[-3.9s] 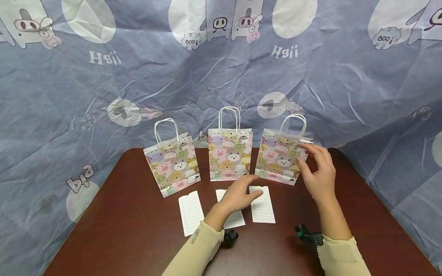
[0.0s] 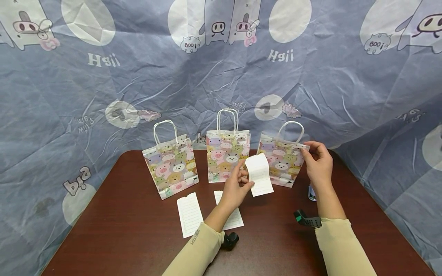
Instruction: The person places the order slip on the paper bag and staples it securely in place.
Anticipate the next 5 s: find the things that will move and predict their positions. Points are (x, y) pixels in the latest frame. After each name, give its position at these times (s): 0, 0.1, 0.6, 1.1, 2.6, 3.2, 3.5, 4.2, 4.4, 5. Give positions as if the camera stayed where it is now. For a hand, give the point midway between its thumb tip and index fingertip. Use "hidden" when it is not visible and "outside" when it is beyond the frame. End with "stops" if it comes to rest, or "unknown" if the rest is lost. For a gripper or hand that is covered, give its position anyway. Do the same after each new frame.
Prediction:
animal-print paper bag: (281, 161) (281, 162) (281, 166) (277, 169) (275, 174) stops
white order slip: (260, 175) (259, 173) (258, 170) (261, 178) (272, 168) (271, 168) (270, 168) (274, 170) stops
left hand: (255, 171) (254, 169) (251, 165) (260, 172) (269, 165) (264, 155) (268, 150) (275, 157) stops
right hand: (309, 146) (310, 147) (309, 150) (307, 153) (292, 156) stops

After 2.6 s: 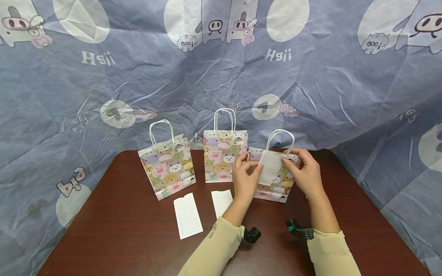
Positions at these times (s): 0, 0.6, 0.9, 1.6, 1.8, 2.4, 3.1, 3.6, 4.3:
left hand: (266, 165) (262, 155) (266, 150) (273, 158) stops
right hand: (290, 156) (290, 157) (290, 157) (292, 156) (292, 156) (293, 157) (293, 156) (313, 153) (318, 175)

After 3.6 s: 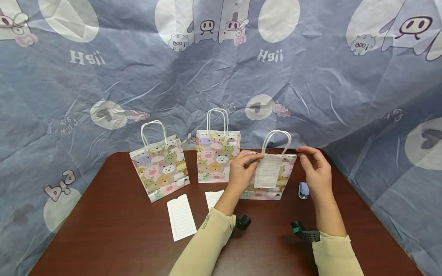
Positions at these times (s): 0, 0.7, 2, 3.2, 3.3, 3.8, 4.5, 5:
small light-blue stapler: (304, 190) (304, 190) (304, 190) (307, 176) (308, 174) (312, 167) (313, 160) (303, 157)
right hand: (305, 152) (310, 173) (308, 186) (313, 173) (313, 171) (319, 164) (318, 159) (307, 158)

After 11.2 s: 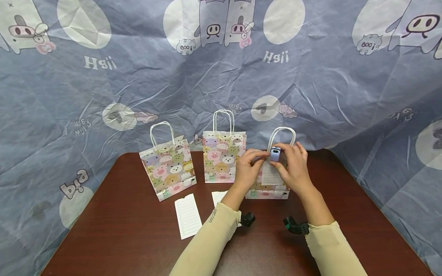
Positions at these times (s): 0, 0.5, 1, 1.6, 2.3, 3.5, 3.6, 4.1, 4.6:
animal-print paper bag: (271, 175) (272, 174) (272, 174) (273, 174) (275, 169) (277, 162) stops
white order slip: (273, 169) (273, 169) (274, 168) (274, 168) (276, 164) (278, 156) (278, 156) (280, 157) (281, 159)
small light-blue stapler: (275, 154) (286, 152) (312, 151) (313, 156) (308, 176) (303, 187) stops
left hand: (273, 156) (273, 156) (272, 156) (271, 156) (271, 150) (273, 142) stops
right hand: (277, 154) (285, 153) (310, 151) (320, 154) (313, 172) (309, 180) stops

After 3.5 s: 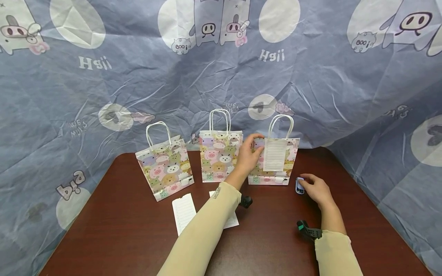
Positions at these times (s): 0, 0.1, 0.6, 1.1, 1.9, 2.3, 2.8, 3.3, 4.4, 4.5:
left hand: (269, 141) (270, 142) (271, 140) (269, 142) (234, 171) (226, 184) (220, 189) (218, 193) (218, 197) (218, 197)
right hand: (305, 178) (305, 177) (306, 177) (305, 176) (304, 176) (305, 176) (317, 165) (308, 153) (254, 139) (252, 137)

